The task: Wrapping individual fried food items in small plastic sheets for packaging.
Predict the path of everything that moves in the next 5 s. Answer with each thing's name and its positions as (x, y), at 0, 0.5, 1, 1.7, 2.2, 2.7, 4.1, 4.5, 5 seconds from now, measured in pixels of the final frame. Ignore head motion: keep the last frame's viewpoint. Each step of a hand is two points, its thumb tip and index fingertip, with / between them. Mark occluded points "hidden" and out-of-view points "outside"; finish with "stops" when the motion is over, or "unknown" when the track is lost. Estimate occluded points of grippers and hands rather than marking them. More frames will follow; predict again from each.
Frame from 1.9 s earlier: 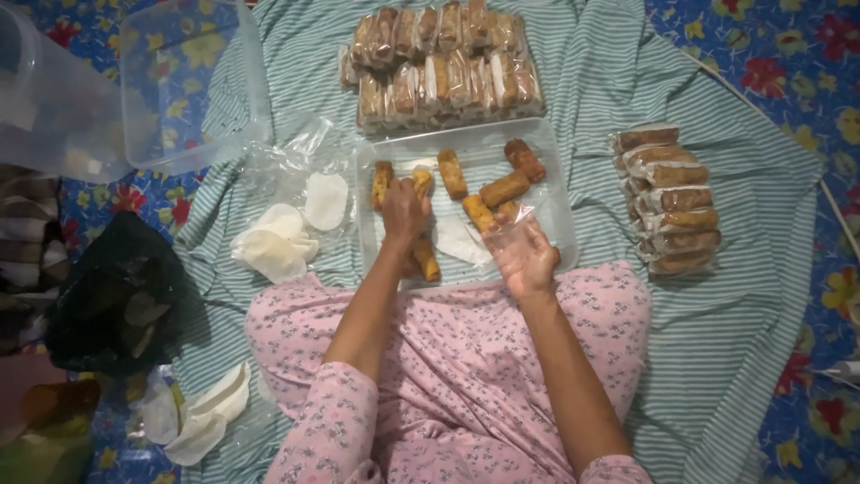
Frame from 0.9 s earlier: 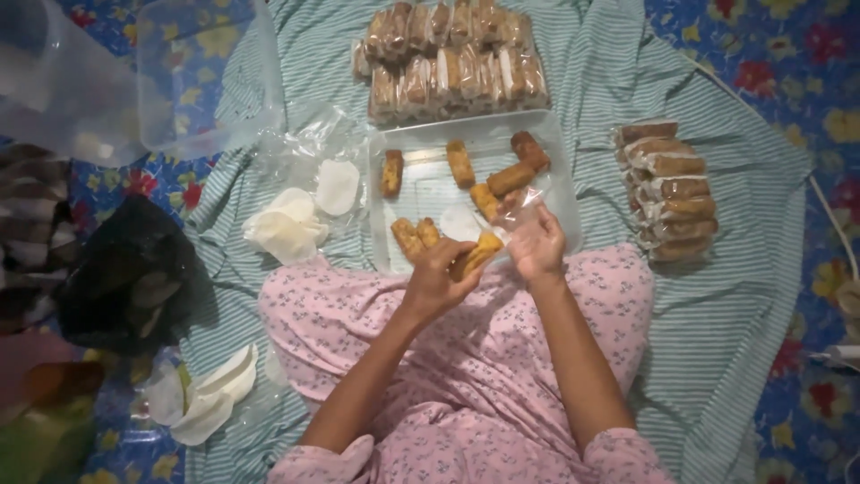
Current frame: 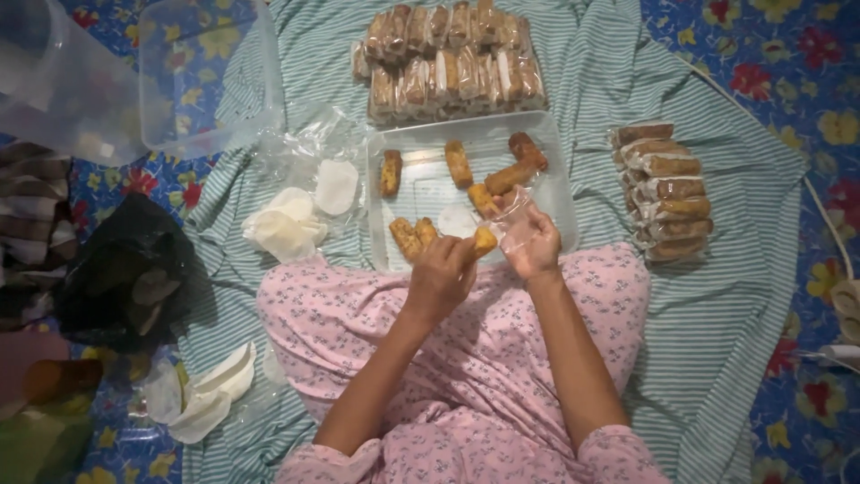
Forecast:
golden fried roll: (476, 247) (488, 243) (484, 233) (465, 221) (464, 223) (492, 230) (501, 228) stops
small clear plastic wrapper: (513, 222) (507, 210) (504, 203) (490, 192) (490, 200) (501, 220) stops
left hand: (471, 263)/(475, 247) (491, 258)/(484, 227) (493, 249)/(480, 214) (473, 237)/(457, 209) (471, 239)/(455, 209) (501, 243)/(491, 211) (487, 253)/(482, 240) stops
right hand: (532, 209)/(518, 183) (513, 221)/(505, 186) (503, 220)/(496, 200) (474, 233)/(489, 210) (481, 234)/(481, 207) (510, 218)/(501, 195) (498, 222)/(492, 203) (543, 203)/(515, 185) (504, 219)/(503, 193)

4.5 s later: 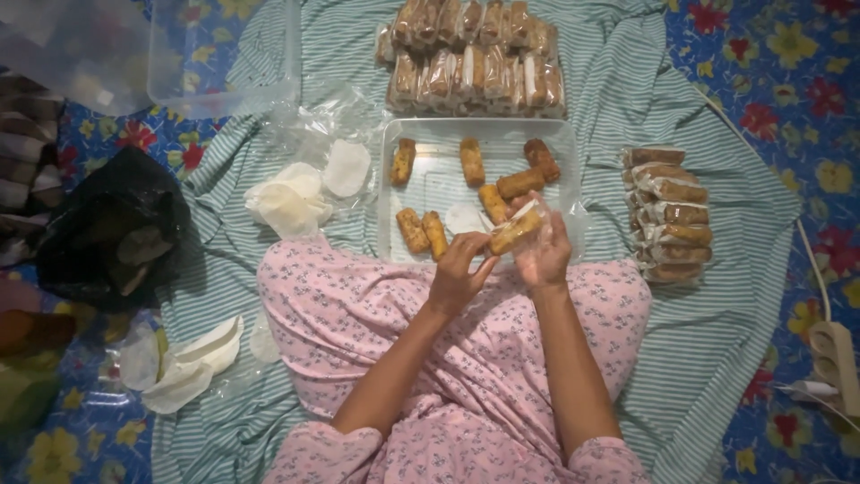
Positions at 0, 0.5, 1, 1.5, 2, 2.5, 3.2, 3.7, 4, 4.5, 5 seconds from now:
golden fried roll: (515, 231) (517, 230) (510, 239) (484, 273) (480, 273) (495, 240) (508, 236) (506, 235) (504, 236) (510, 234) (511, 234)
small clear plastic wrapper: (521, 225) (522, 223) (517, 232) (483, 272) (479, 265) (499, 236) (510, 232) stops
left hand: (498, 255)/(493, 240) (505, 253)/(497, 236) (487, 259)/(473, 228) (475, 229)/(474, 234) (463, 219)/(461, 216) (467, 233)/(462, 225) (477, 256)/(485, 246) (486, 260)/(491, 253) (482, 252)/(485, 232) (498, 260)/(497, 230) (500, 273)/(497, 238)
right hand: (559, 211)/(532, 190) (517, 222)/(519, 196) (501, 233)/(494, 218) (473, 275)/(461, 251) (468, 272)/(458, 253) (532, 210)/(492, 207) (557, 214)/(521, 195) (560, 215)/(524, 196) (557, 212)/(521, 196) stops

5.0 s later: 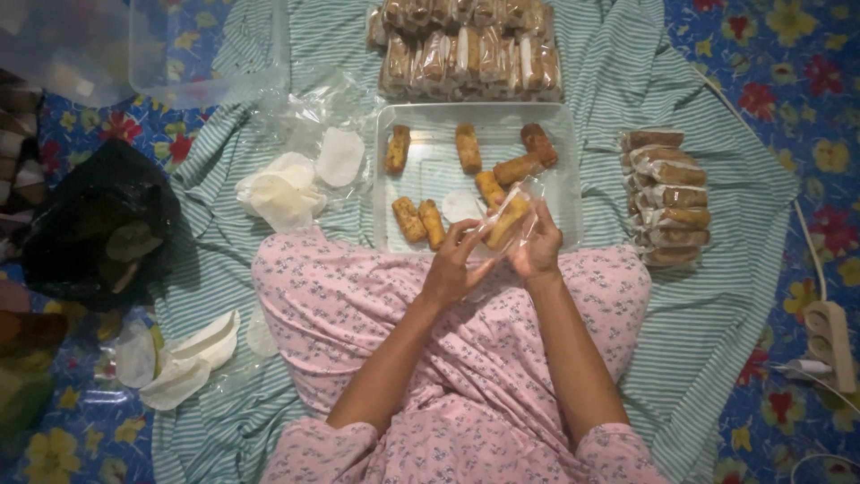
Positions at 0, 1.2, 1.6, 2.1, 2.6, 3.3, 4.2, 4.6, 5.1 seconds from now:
left hand: (496, 262)/(492, 226) (491, 250)/(481, 231) (483, 244)/(485, 240) (476, 242)/(480, 231) (475, 240)/(476, 231) (469, 243)/(477, 238) (472, 244)/(470, 239) (478, 251)/(484, 243) (488, 252)/(484, 247)
right hand: (547, 197)/(516, 183) (521, 204)/(514, 197) (523, 208)/(514, 197) (533, 201)/(510, 190) (542, 202)/(512, 188) (538, 202)/(505, 188) (536, 202)/(507, 185) (535, 204)/(512, 189) (511, 214)/(502, 198)

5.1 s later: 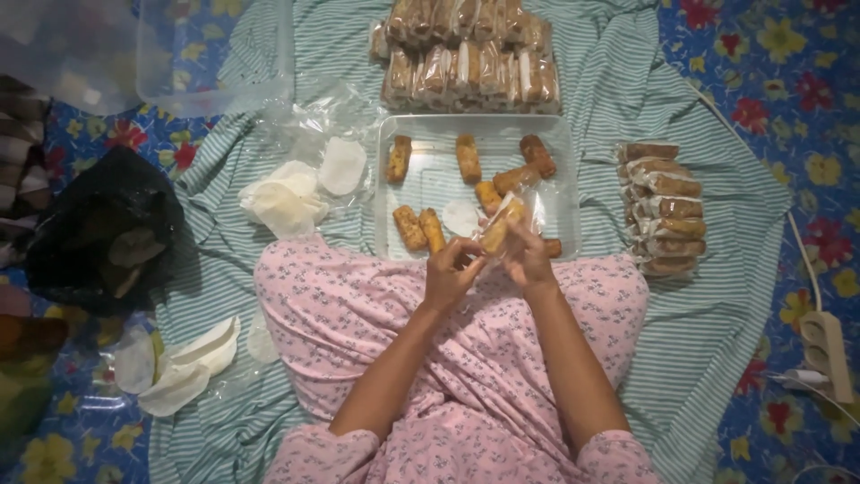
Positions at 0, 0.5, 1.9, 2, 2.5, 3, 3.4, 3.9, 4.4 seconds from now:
left hand: (488, 258)/(484, 253) (484, 248)/(458, 226) (491, 245)/(486, 223) (488, 242)/(485, 225) (490, 250)/(489, 236) (488, 247)/(482, 245) (487, 244)/(482, 248) (478, 235)/(469, 251) (475, 236)/(460, 250)
right hand: (511, 221)/(502, 206) (492, 224)/(509, 198) (515, 207)/(492, 203) (519, 206)/(490, 203) (533, 211)/(501, 199) (531, 209)/(497, 203) (489, 228)/(488, 217) (473, 231)/(483, 225) (472, 239)/(476, 221)

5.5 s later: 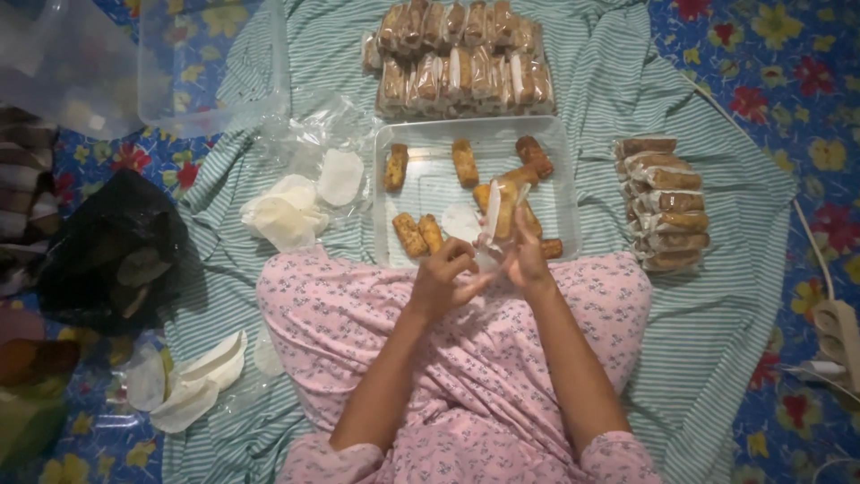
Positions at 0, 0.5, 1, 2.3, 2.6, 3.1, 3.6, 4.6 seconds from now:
golden fried roll: (504, 211) (460, 246) (451, 249) (451, 242) (456, 243) (445, 232) (459, 231) (472, 240)
small clear plastic wrapper: (501, 214) (462, 243) (459, 256) (459, 241) (464, 241) (464, 230) (481, 224) (486, 223)
left hand: (490, 273)/(473, 272) (457, 234)/(445, 201) (447, 229)/(445, 232) (436, 212)/(439, 225) (432, 212)/(435, 226) (417, 206)/(422, 210) (432, 212)/(435, 216) (451, 223)/(451, 230)
right hand: (524, 202)/(495, 202) (473, 231)/(459, 239) (491, 221)/(457, 236) (481, 223)/(491, 220) (492, 217)/(501, 211) (531, 207)/(510, 206) (471, 239)/(468, 229) (477, 228)/(478, 215)

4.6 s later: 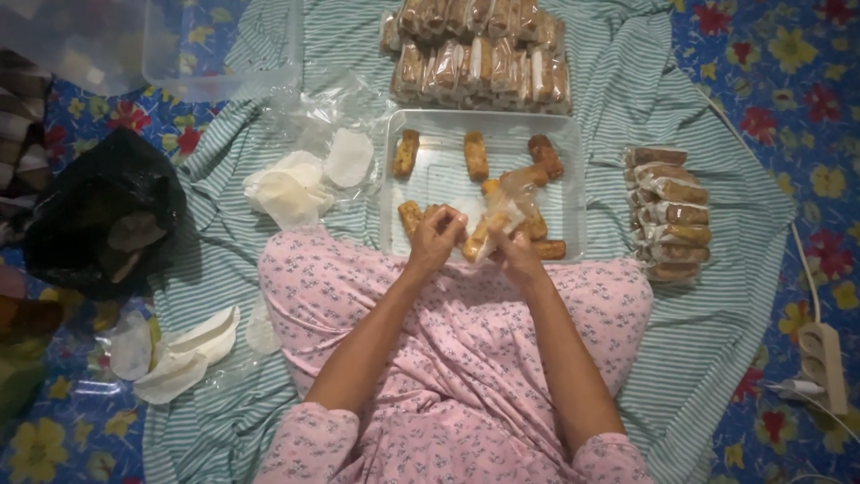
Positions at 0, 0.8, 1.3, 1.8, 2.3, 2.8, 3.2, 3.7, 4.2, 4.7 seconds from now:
golden fried roll: (481, 235) (492, 240) (496, 247) (495, 247) (491, 251) (491, 253) (490, 254) (498, 253) stops
small clear plastic wrapper: (497, 219) (504, 225) (508, 233) stops
left hand: (463, 215)/(462, 223) (468, 218)/(468, 230) (474, 226)/(472, 235) (485, 234)/(479, 233) (478, 227)/(478, 235) (477, 228)/(476, 236) (483, 230)/(480, 237) (495, 247)/(487, 246) (491, 237)/(481, 249) (489, 244)/(475, 253)
right hand: (488, 223)/(489, 210) (482, 229)/(490, 225) (488, 227)/(498, 226) (492, 227)/(503, 223) (490, 228)/(500, 226) (492, 225)/(500, 214) (494, 221)/(501, 222) (503, 221)/(510, 214) (505, 220)/(513, 217) (520, 209)/(522, 209)

